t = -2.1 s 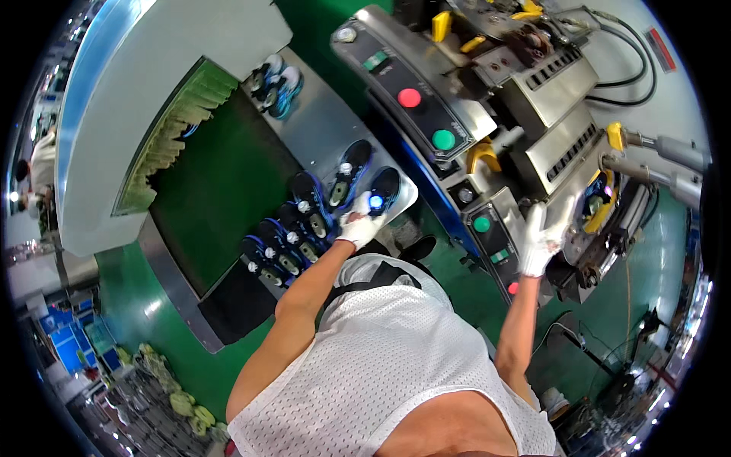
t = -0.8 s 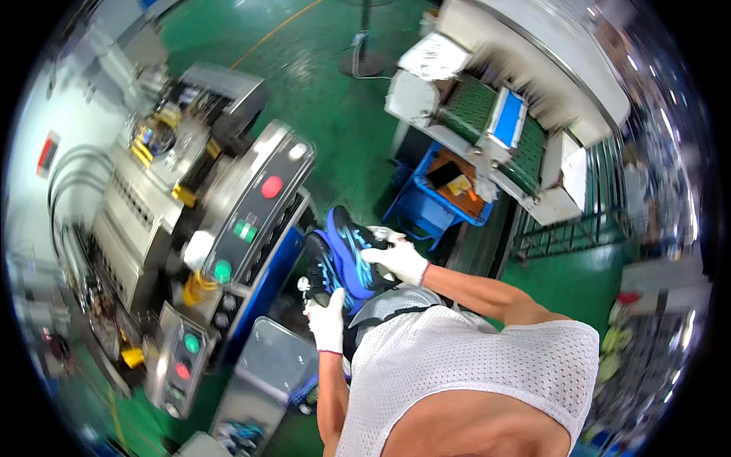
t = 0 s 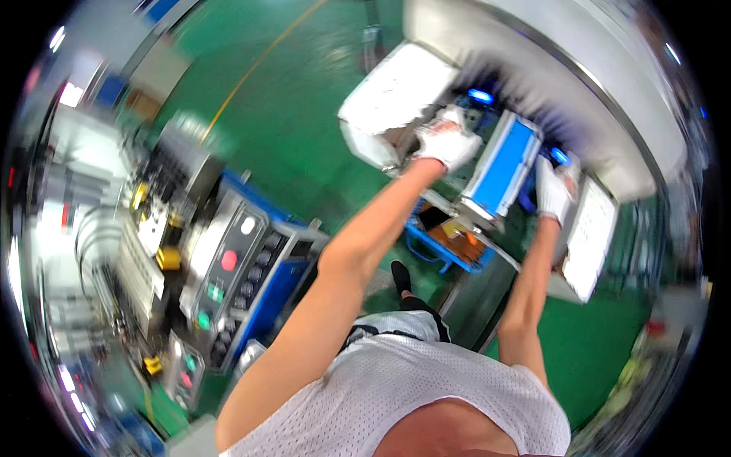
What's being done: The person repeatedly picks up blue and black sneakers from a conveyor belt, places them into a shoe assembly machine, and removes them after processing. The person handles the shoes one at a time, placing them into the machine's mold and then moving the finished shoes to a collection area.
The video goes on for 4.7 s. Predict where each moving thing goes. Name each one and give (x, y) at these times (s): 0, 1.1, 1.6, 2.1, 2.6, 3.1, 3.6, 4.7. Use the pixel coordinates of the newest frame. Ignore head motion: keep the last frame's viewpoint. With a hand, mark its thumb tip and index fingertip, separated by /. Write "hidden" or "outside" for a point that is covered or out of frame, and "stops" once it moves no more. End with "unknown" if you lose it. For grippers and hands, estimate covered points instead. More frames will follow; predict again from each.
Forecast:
black and blue sneaker: hidden hidden hidden hidden (125, 315) (125, 315) (126, 312) (260, 381)
black and blue sneaker: outside outside outside (257, 435) (223, 386) (197, 319) (211, 297) (157, 245)
left hand: (475, 140)/(456, 120) (293, 448)/(288, 455) (282, 452)/outside (284, 431)/(273, 430) (176, 389)/(157, 383) (149, 315)/(141, 315) (133, 304)/(128, 310) (278, 367)/(276, 381)
right hand: (544, 159)/(569, 158) (303, 300)/(299, 286) (293, 316)/(290, 304) (270, 420)/(253, 416) (224, 377)/(227, 365) (192, 325)/(190, 317) (191, 318)/(195, 307) (144, 290)/(150, 289)

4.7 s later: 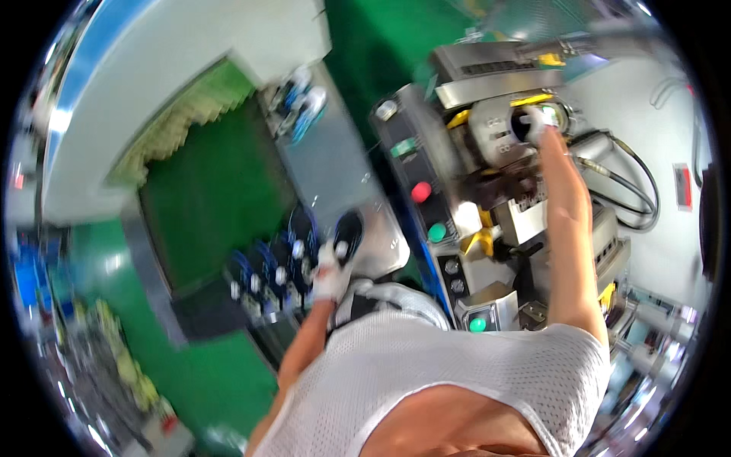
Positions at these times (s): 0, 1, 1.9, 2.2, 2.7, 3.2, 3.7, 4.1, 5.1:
black and blue sneaker: (303, 242) (327, 231) (419, 440) outside stops
black and blue sneaker: (345, 240) (354, 239) outside outside outside stops
black and blue sneaker: (537, 121) (559, 129) (559, 129) (559, 129) (559, 129) hidden hidden hidden hidden
black and blue sneaker: hidden (188, 130) (188, 130) (188, 130) (188, 130) (188, 130) (203, 136) (218, 141) (479, 382)
left hand: (351, 262)/(332, 241) (336, 260)/(318, 242) (403, 432)/(427, 411) outside (419, 435)/(430, 430) (239, 185)/(231, 171) (210, 118)/(198, 112) (224, 141)/(211, 134) (511, 333)/(540, 317)
right hand: (526, 106)/(519, 110) (343, 262)/(366, 250) outside outside outside (404, 353)/(414, 347) (400, 355)/(408, 355) (386, 313)/(398, 306) (449, 374)/(449, 358)

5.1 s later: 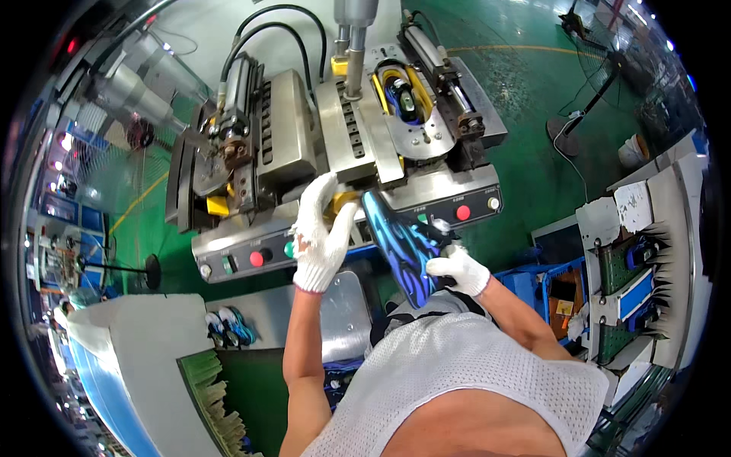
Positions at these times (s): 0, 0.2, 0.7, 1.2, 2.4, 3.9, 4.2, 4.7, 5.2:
black and blue sneaker: hidden hidden hidden hidden (333, 376) (621, 259) (623, 255) hidden hidden
black and blue sneaker: (401, 97) (401, 97) (397, 105) (377, 208) (340, 343) (620, 329) (629, 321) hidden hidden
black and blue sneaker: (405, 246) (479, 193) (508, 196) (405, 87) (360, 143) hidden hidden hidden hidden
left hand: (352, 208)/(333, 177) (401, 125)/(380, 109) (398, 94)/(378, 96) (367, 229)/(348, 211) (354, 362)/(334, 371) (610, 273)/(610, 249) (612, 274)/(610, 248) (303, 362)/(299, 362) (267, 396)/(255, 396)
right hand: (424, 266)/(415, 260) (479, 227)/(471, 228) (506, 239)/(508, 240) (406, 99)/(412, 97) (369, 329)/(350, 302) (619, 327)/(626, 337) (633, 314)/(644, 322) (459, 292)/(454, 276) (426, 299)/(426, 282)

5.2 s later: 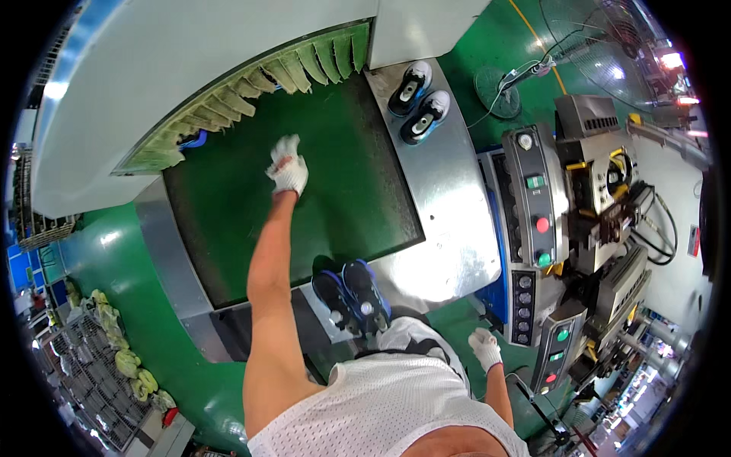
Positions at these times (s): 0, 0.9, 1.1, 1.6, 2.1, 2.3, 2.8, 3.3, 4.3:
black and blue sneaker: (617, 175) (617, 175) (617, 175) (617, 175) (604, 165) (632, 174) (466, 230) (381, 270) (395, 280)
black and blue sneaker: (275, 88) (339, 180) (433, 267) (590, 322) (594, 325) (602, 307) (606, 169) (606, 162) hidden
left hand: (299, 154)/(293, 135) (336, 192)/(322, 173) (397, 266)/(404, 242) (620, 222)/(635, 202) (605, 167)/(608, 144) (633, 172)/(633, 143) (461, 241)/(452, 220) (389, 291)/(376, 277) (204, 158)/(184, 150)
right hand: (470, 339)/(478, 331) (451, 294)/(460, 276) (430, 291)/(442, 256) (561, 332)/(559, 307) (566, 350)/(563, 329) (571, 326)/(568, 318) (608, 159)/(608, 161) (595, 142)/(591, 142) (502, 312)/(523, 289)

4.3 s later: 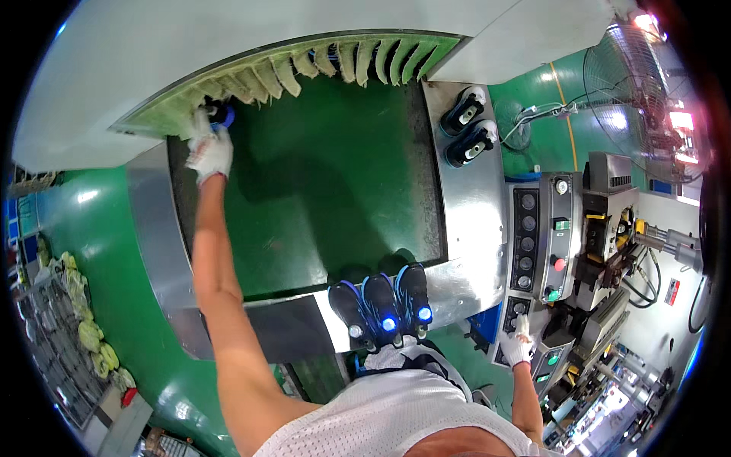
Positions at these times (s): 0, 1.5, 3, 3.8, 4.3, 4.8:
black and blue sneaker: hidden hidden (589, 350) (483, 304) (452, 284) (440, 289)
black and blue sneaker: (217, 117) (465, 251) (543, 409) (577, 337) (590, 353) hidden
left hand: (222, 129)/(200, 114) (443, 260)/(448, 247) (595, 347)/(601, 333) (476, 302)/(476, 287) (447, 291)/(443, 282) (438, 277)/(428, 259)
right hand: (500, 335)/(521, 316) (465, 331)/(483, 304) (530, 416)/(527, 413) (583, 326)/(580, 326) (515, 333)/(541, 320) (501, 346)/(513, 332)

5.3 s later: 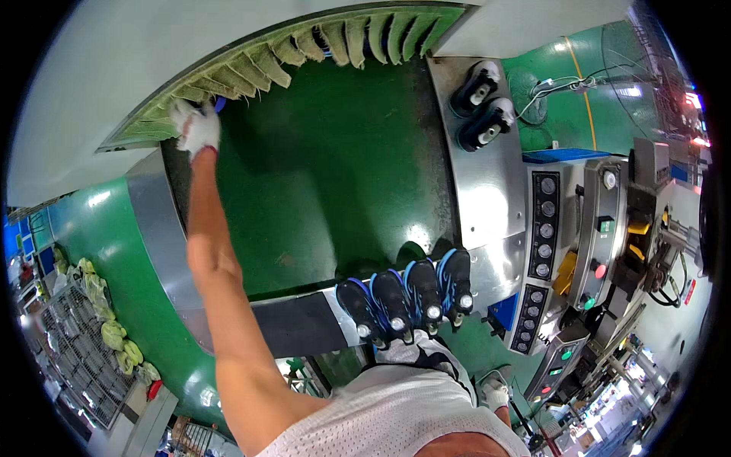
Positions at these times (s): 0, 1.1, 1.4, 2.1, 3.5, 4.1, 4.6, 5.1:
black and blue sneaker: hidden hidden hidden hidden (650, 232) (661, 232) (574, 284) (530, 282)
black and blue sneaker: (209, 106) (514, 302) (552, 352) (611, 376) (618, 363) (614, 351) (638, 210) (627, 199)
left hand: (204, 103)/(181, 96) (486, 313)/(492, 306) (580, 354)/(609, 348) (514, 263)/(513, 244) (638, 234)/(644, 218) (659, 224)/(667, 200) (548, 284)/(557, 253) (513, 291)/(512, 269)
right hand: (486, 385)/(486, 384) (466, 309)/(490, 285) (546, 344)/(544, 325) (602, 394)/(604, 355) (599, 380)/(598, 346) (598, 367)/(593, 345) (644, 206)/(644, 205) (620, 191)/(622, 188)

